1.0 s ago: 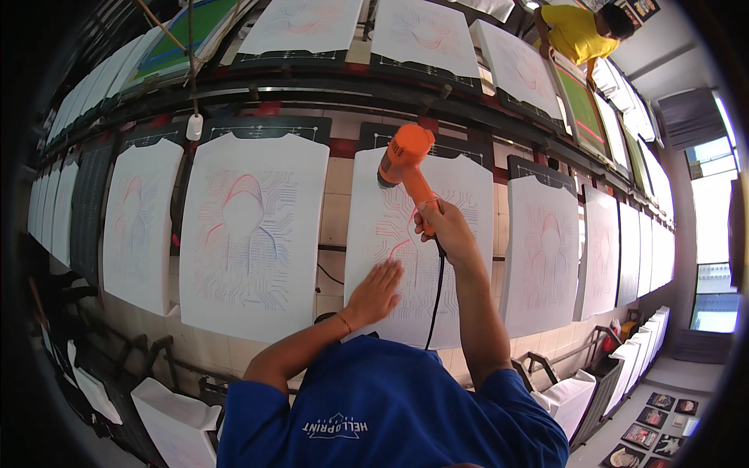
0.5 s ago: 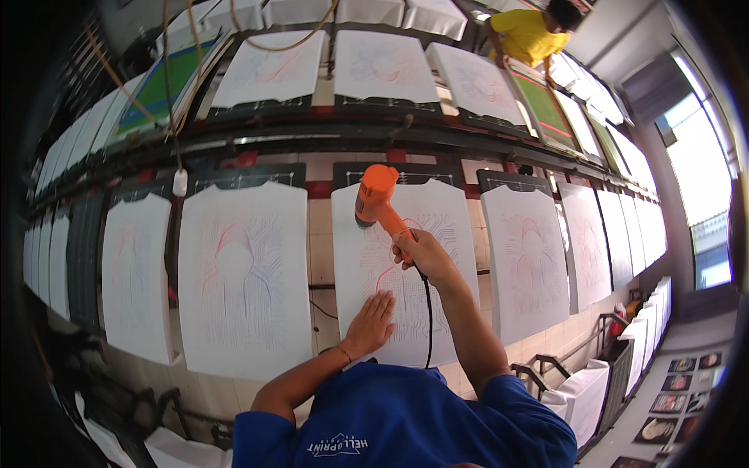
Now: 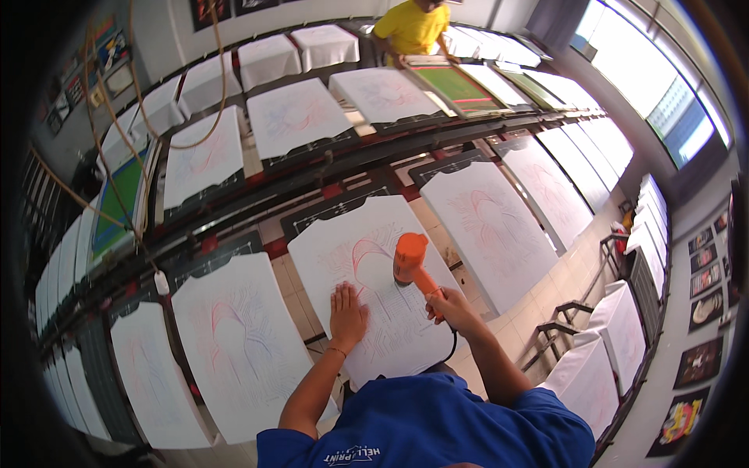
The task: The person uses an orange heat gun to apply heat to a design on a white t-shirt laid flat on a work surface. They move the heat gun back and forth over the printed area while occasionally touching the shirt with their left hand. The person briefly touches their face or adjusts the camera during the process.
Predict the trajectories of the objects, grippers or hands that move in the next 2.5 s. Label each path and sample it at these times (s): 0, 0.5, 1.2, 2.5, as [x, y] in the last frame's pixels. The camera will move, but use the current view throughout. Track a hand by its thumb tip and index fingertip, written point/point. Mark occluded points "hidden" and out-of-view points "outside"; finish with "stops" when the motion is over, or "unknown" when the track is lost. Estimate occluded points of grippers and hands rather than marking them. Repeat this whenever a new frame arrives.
orange heat gun: [413, 262] [442, 303] [429, 347] [218, 274]
left hand: [367, 309]/[352, 288] [383, 349]/[370, 327] [410, 411]/[412, 396] [172, 291]/[166, 283]
right hand: [427, 296]/[426, 303] [449, 339]/[441, 340] [439, 381]/[426, 371] [224, 298]/[239, 306]

